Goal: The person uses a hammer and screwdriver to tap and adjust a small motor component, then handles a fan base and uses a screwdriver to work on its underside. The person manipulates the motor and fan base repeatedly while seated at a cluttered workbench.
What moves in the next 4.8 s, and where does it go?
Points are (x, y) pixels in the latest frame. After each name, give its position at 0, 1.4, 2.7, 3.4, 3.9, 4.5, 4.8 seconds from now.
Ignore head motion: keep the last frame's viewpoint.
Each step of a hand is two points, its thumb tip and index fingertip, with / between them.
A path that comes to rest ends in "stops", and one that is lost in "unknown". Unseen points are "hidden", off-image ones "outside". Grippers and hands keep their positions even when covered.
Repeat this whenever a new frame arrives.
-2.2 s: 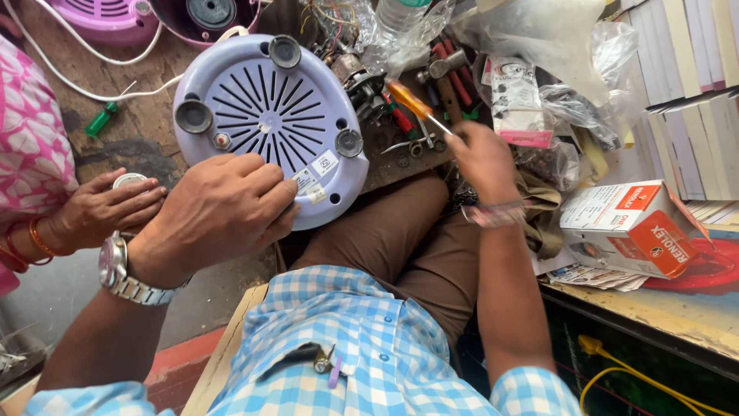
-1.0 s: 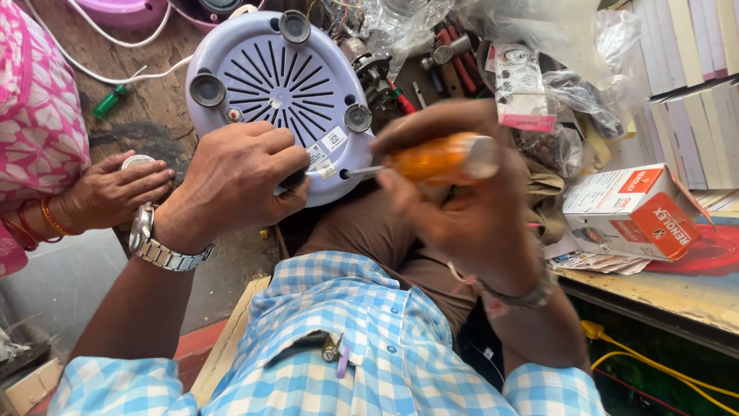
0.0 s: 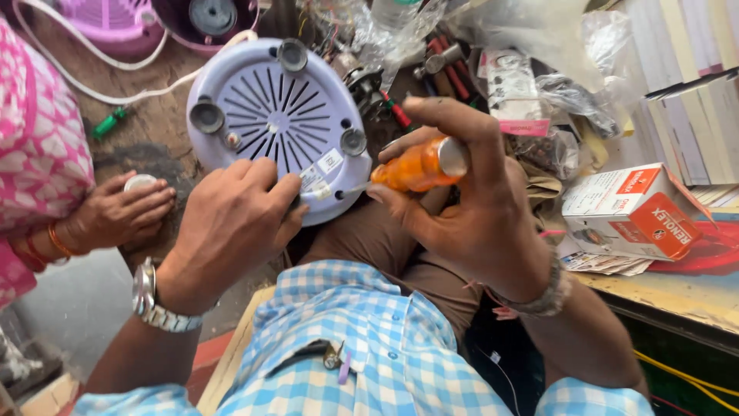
round lavender appliance base with vents: (276, 127) (275, 127) (285, 133) (298, 149) stops
orange-handled screwdriver: (410, 169) (379, 182) (391, 181) (526, 176) (458, 177) (444, 141) (436, 177)
left hand: (301, 210)/(284, 196) (298, 192)/(283, 188) (316, 208)/(295, 199) (319, 222)/(301, 223) stops
right hand: (374, 198)/(409, 118) (401, 240)/(389, 204) (369, 211)/(373, 142) (545, 210)/(600, 177) (460, 200)/(489, 174) (458, 154)/(471, 123) (436, 209)/(446, 154)

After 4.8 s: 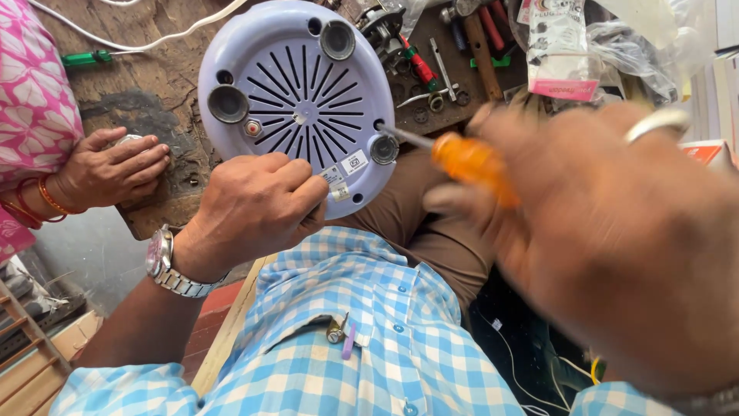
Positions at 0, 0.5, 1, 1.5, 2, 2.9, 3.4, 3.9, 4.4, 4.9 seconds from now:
round lavender appliance base with vents: (300, 112) (300, 109) (302, 108) (294, 111) (304, 87) (312, 96) stops
orange-handled screwdriver: (462, 158) (446, 138) (471, 126) (447, 136) (628, 88) (514, 189) (508, 182) (483, 160) (514, 183) (420, 175)
left hand: (323, 192)/(299, 199) (322, 194)/(299, 198) (323, 196)/(303, 195) (324, 193)/(303, 199) (390, 143)/(367, 138) (368, 200)/(369, 183) (372, 196)/(375, 174) (378, 162)/(381, 137) (350, 173)/(353, 109) (284, 169)/(263, 149)
right hand: (458, 198)/(477, 129) (487, 185)/(490, 127) (468, 188)/(448, 131) (468, 164)/(458, 127) (662, 147)/outside (551, 201)/(575, 180) (542, 189)/(573, 165) (529, 162)/(565, 135) (516, 193)/(636, 153) (383, 198)/(429, 131)

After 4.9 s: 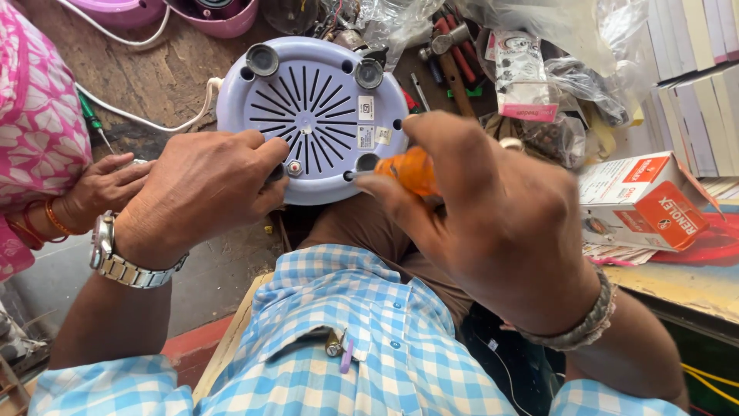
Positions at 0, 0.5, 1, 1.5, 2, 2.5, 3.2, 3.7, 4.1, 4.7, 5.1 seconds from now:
orange-handled screwdriver: (409, 171) (390, 174) (373, 176) (400, 165) (395, 161) (363, 222) (432, 197) (407, 198) (423, 205) (406, 171) (475, 180)
left hand: (284, 185)/(265, 167) (281, 184)/(265, 169) (284, 184)/(263, 167) (358, 196)/(363, 177) (355, 200)/(354, 188) (351, 209)/(359, 191) (338, 174)/(357, 154) (337, 174)/(356, 154) (333, 167)/(338, 153) (246, 105)/(285, 96) (302, 169)/(315, 145)
right hand: (377, 194)/(415, 132) (405, 232)/(397, 184) (393, 207)/(396, 131) (426, 210)/(385, 173) (400, 224)/(383, 186) (388, 244)/(388, 208) (457, 262)/(429, 197) (419, 246)/(441, 194) (441, 254)/(399, 209) (440, 203)/(438, 180) (500, 195)/(506, 180)

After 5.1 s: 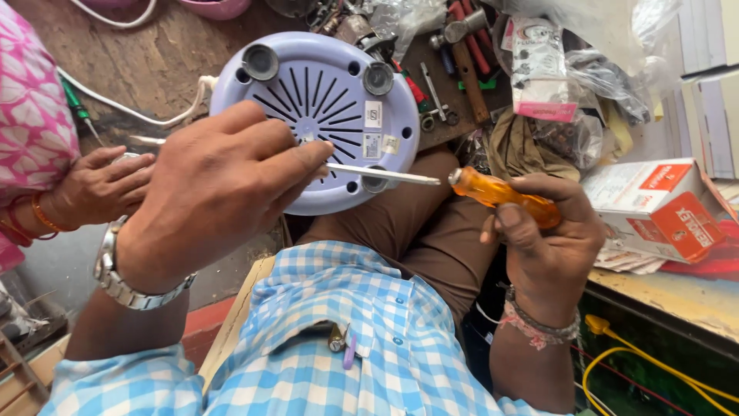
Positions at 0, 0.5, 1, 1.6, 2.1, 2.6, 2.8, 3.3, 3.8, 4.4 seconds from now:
round lavender appliance base with vents: (313, 121) (313, 121) (313, 121) (313, 121) (313, 139) (312, 132) (313, 131) (315, 128) stops
orange-handled screwdriver: (487, 191) (474, 184) (435, 193) (484, 190) (522, 269) (454, 260) (429, 256) (418, 239) (396, 257) (427, 272)
left hand: (303, 178)/(317, 154) (309, 177)/(316, 152) (363, 177)/(370, 160) (384, 199)/(397, 173) (340, 238)/(342, 155) (340, 235)/(344, 154) (340, 236)/(344, 154) (343, 234)/(345, 149) (349, 237)/(345, 143) (348, 239)/(346, 144)
right hand: (513, 209)/(520, 192) (502, 198)/(506, 171) (463, 216)/(461, 184) (497, 205)/(589, 157) (577, 296)/(583, 214) (458, 295)/(485, 272) (425, 299)/(433, 268) (377, 299)/(383, 232) (404, 306)/(373, 265) (411, 283)/(402, 227)

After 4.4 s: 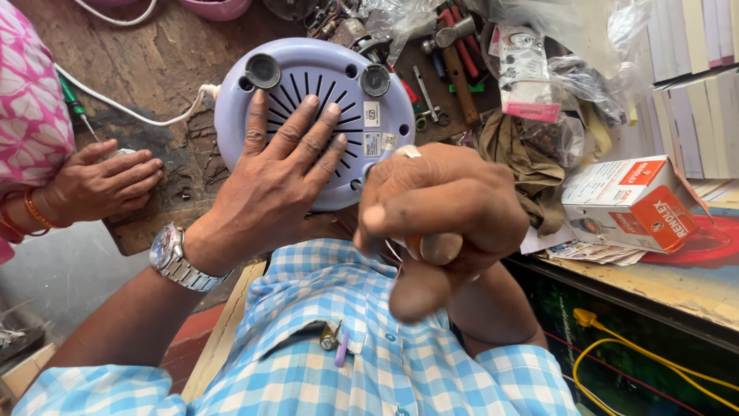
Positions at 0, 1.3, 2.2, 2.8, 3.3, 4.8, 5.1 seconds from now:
round lavender appliance base with vents: (314, 124) (314, 124) (314, 127) (314, 129) (338, 159) (330, 148) (320, 135)
orange-handled screwdriver: (430, 245) (400, 187) (452, 187) (487, 179) (465, 295) (289, 298) (257, 290)
left hand: (342, 235)/(340, 141) (361, 202)/(380, 175) (283, 192)/(273, 176) (300, 222)/(271, 115) (324, 248)/(312, 165) (313, 245)/(301, 147) (296, 206)/(280, 136)
right hand: (414, 256)/(404, 203) (420, 260)/(400, 210) (419, 208)/(482, 136) (503, 199)/(550, 149) (475, 294)/(479, 261) (299, 398)/(292, 324) (128, 363)/(132, 332)

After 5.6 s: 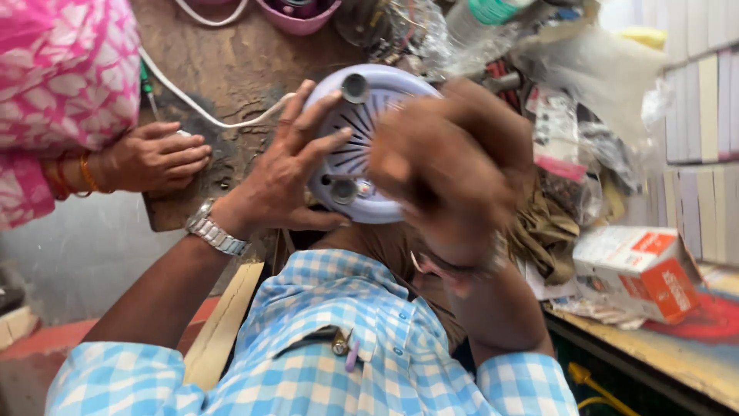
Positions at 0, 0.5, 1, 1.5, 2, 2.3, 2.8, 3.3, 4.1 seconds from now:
round lavender appliance base with vents: (372, 143) (384, 154) (381, 116) (385, 142) (407, 100) (383, 84) (370, 102) (408, 89) (395, 105)
orange-handled screwdriver: (343, 225) (305, 202) (355, 217) (336, 253) (330, 218) (333, 216) (340, 212) (347, 207) hidden
left hand: (343, 219)/(349, 135) (355, 236)/(351, 165) (354, 229)/(345, 165) (343, 209)/(347, 145) (251, 164)/(206, 111) (302, 225)/(297, 201) (323, 211)/(313, 191) (312, 200)/(302, 190) (331, 200)/(327, 175)
right hand: (408, 160)/(387, 137) (368, 286)/(362, 287) (344, 229)/(326, 215) (259, 224)/(242, 205) (240, 244)/(306, 193) (336, 240)/(319, 192) (347, 265)/(317, 212) (326, 274)/(251, 235) (344, 231)/(318, 146)

